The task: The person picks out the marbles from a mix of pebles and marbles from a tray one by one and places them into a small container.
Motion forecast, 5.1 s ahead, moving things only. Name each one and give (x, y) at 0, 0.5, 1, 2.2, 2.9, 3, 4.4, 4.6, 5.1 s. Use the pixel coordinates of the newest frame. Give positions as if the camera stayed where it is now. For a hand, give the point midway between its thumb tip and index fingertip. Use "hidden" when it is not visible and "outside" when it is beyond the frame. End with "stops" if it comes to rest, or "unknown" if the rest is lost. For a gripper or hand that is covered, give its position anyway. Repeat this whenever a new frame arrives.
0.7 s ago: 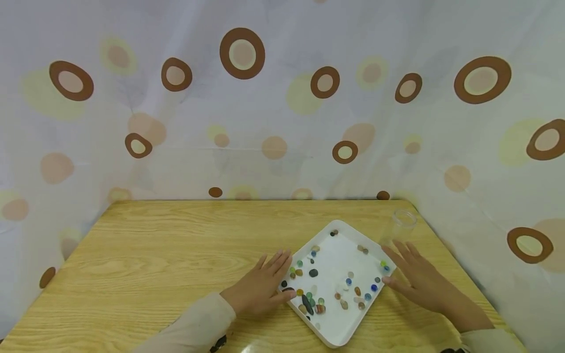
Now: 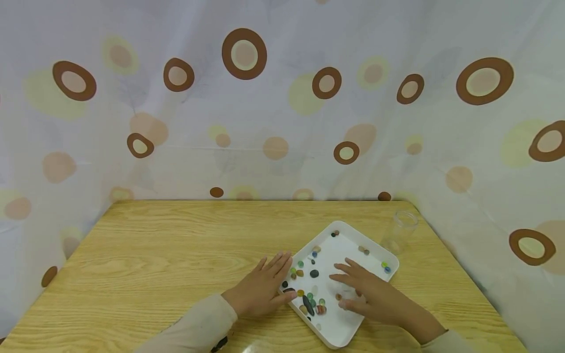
pale clear glass marble: (321, 301) (321, 301) (321, 302) (367, 239) (410, 211) (409, 212) hidden hidden hidden
right hand: (338, 285) (328, 298) (325, 300) (368, 238) (411, 209) (409, 210) (401, 215) (387, 221) (338, 269)

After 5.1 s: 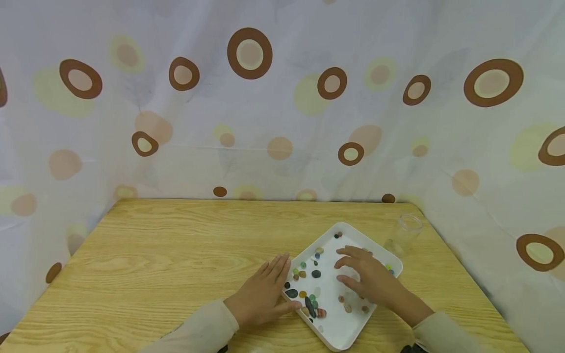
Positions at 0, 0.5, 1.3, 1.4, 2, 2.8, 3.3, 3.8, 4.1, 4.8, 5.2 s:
light teal glass marble: (313, 297) (313, 297) (313, 297) (313, 297) (306, 287) (306, 283) (343, 246) (396, 219) (409, 214) hidden hidden
right hand: (341, 270) (322, 300) (319, 300) (318, 297) (311, 281) (311, 278) (347, 246) (397, 219) (411, 214) stops

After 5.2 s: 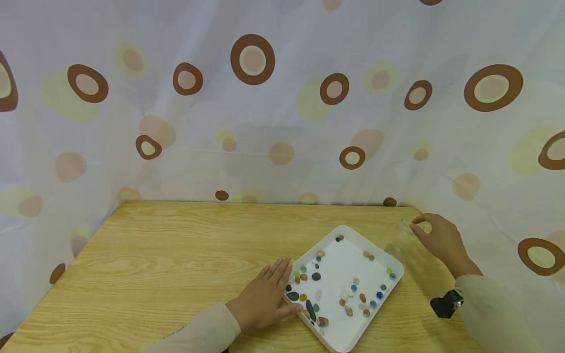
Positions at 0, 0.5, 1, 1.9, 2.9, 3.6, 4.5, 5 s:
pale yellowish glass marble: (298, 275) (298, 275) (298, 275) (298, 275) (297, 276) (326, 251) (414, 223) (403, 247)
right hand: (412, 222) (400, 221) (338, 244) (302, 276) (304, 277) (332, 249) (415, 223) (417, 223)

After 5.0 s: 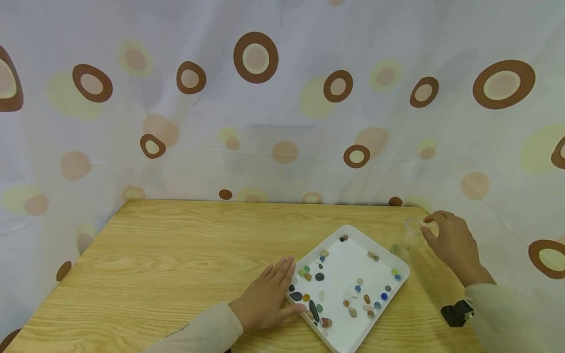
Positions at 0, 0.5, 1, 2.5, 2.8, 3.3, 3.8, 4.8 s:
pale green glass marble: (301, 272) (301, 272) (301, 272) (301, 272) (301, 272) (302, 274) (307, 270) (410, 221)
right hand: (423, 224) (422, 224) (412, 224) (310, 268) (308, 270) (307, 271) (314, 269) (412, 220)

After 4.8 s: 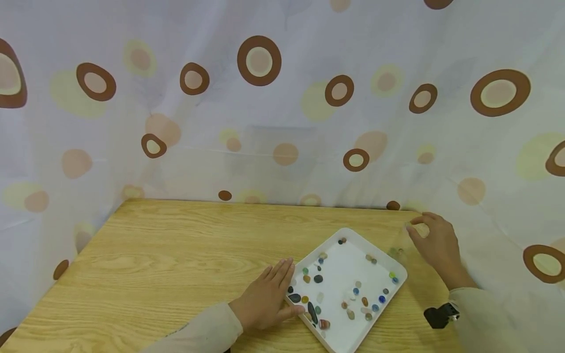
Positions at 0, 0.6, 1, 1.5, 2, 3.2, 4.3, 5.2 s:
green glass marble: (305, 271) (305, 271) (305, 271) (305, 271) (305, 271) (305, 271) (306, 273) (330, 257)
right hand: (410, 223) (418, 225) (418, 226) (417, 226) (400, 223) (317, 266) (312, 270) (335, 255)

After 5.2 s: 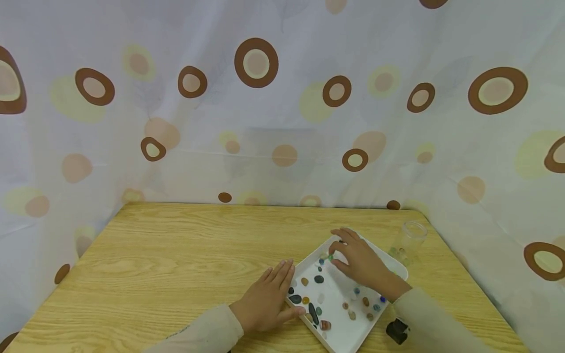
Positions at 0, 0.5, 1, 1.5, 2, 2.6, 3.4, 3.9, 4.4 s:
green glass marble: (330, 257) (388, 228) (415, 224) (405, 259) stops
right hand: (335, 256) (392, 229) (417, 224) (416, 226) (416, 226) (409, 221) (337, 251) (327, 259) (326, 258)

